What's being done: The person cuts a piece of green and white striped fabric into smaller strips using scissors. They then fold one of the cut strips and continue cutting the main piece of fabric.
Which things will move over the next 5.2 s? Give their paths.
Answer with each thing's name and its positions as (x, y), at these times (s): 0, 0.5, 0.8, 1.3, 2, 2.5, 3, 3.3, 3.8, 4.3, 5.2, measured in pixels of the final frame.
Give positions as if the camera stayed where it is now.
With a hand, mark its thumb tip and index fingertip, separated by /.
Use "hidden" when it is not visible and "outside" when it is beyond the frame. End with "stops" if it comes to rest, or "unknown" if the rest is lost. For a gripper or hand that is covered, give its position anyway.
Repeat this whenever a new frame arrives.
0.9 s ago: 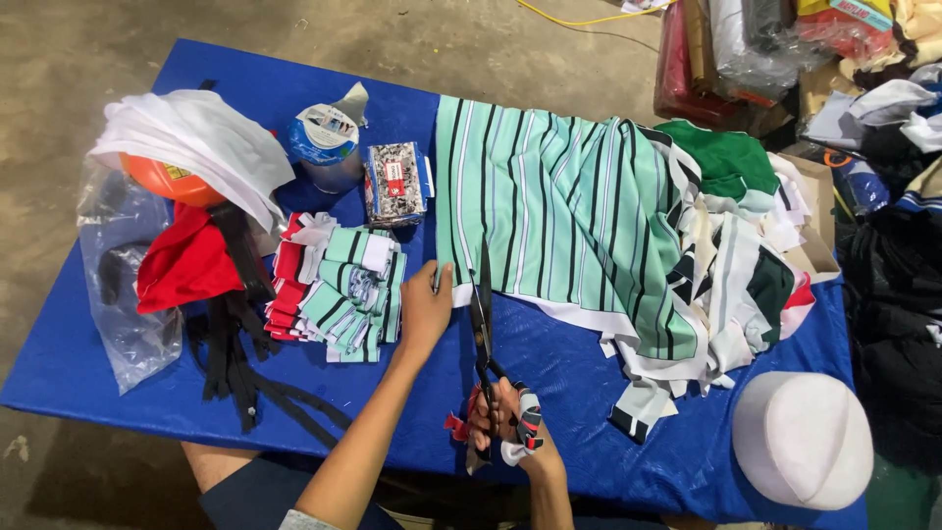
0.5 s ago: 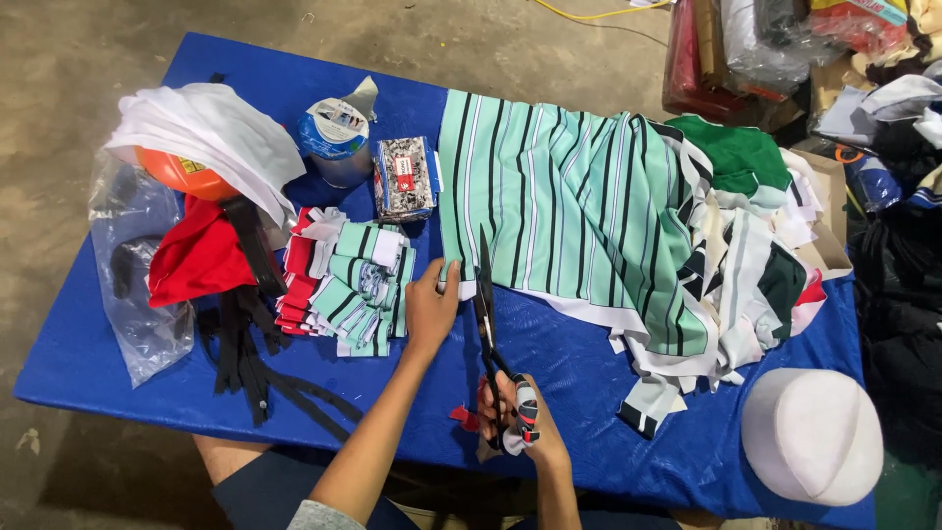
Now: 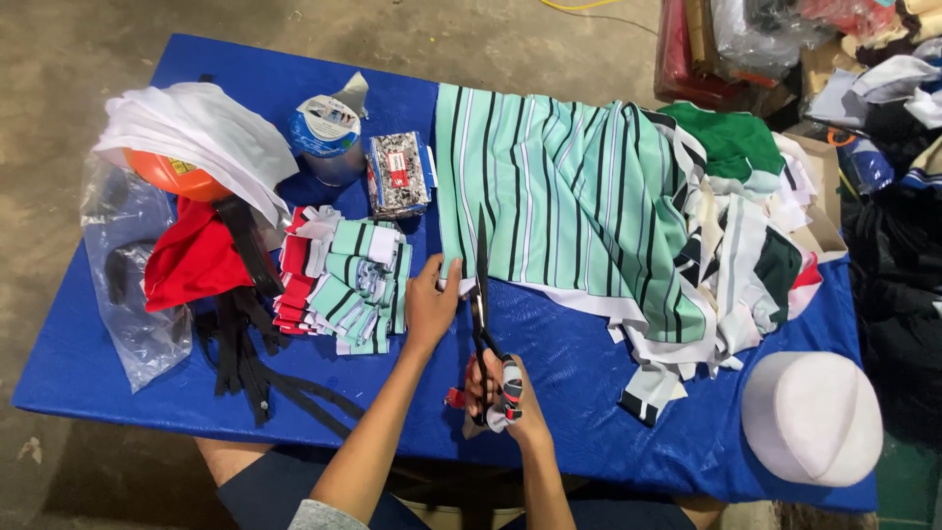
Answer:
left hand: (457, 263)/(455, 272) (457, 263)/(454, 270) (458, 263)/(455, 267) (449, 262)/(432, 248) (462, 257)/(464, 242) (465, 266)/(463, 240) (465, 269)/(459, 238) (463, 268)/(456, 235) (462, 268)/(454, 235) (461, 267)/(452, 233) (461, 259)/(467, 242)
right hand: (482, 349)/(476, 386) (487, 356)/(484, 393) (484, 357)/(485, 393) (485, 356)/(484, 392) (492, 354)/(489, 392) (494, 362)/(484, 383) (495, 362)/(482, 380) (468, 378)/(481, 400) (465, 376)/(475, 399) (474, 367)/(481, 395) (481, 360)/(480, 388)

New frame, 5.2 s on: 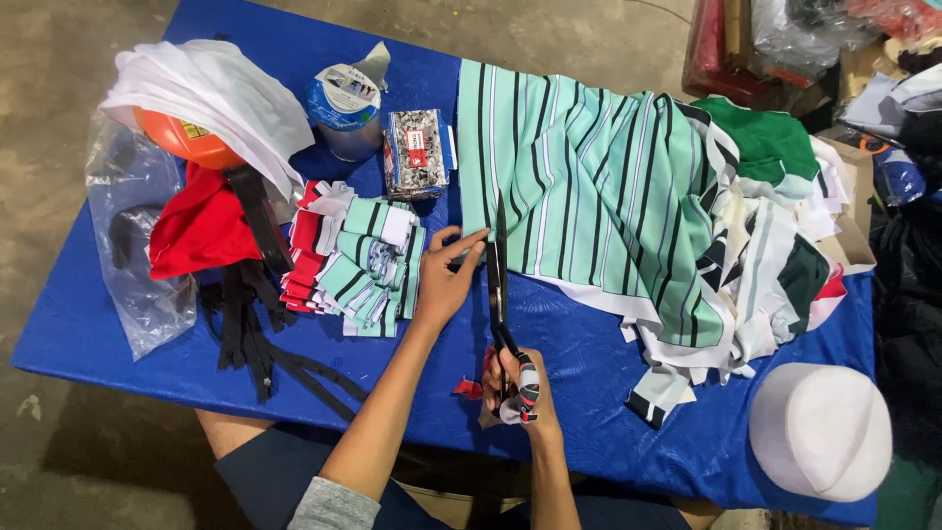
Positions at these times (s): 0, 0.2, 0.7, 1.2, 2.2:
left hand: (477, 247)/(485, 230) (479, 240)/(488, 220) (476, 262)/(478, 224) (479, 263)/(473, 225) (478, 261)/(468, 219)
right hand: (491, 352)/(488, 380) (503, 351)/(496, 380) (504, 351)/(496, 380) (499, 356)/(490, 383) (484, 370)/(483, 387)

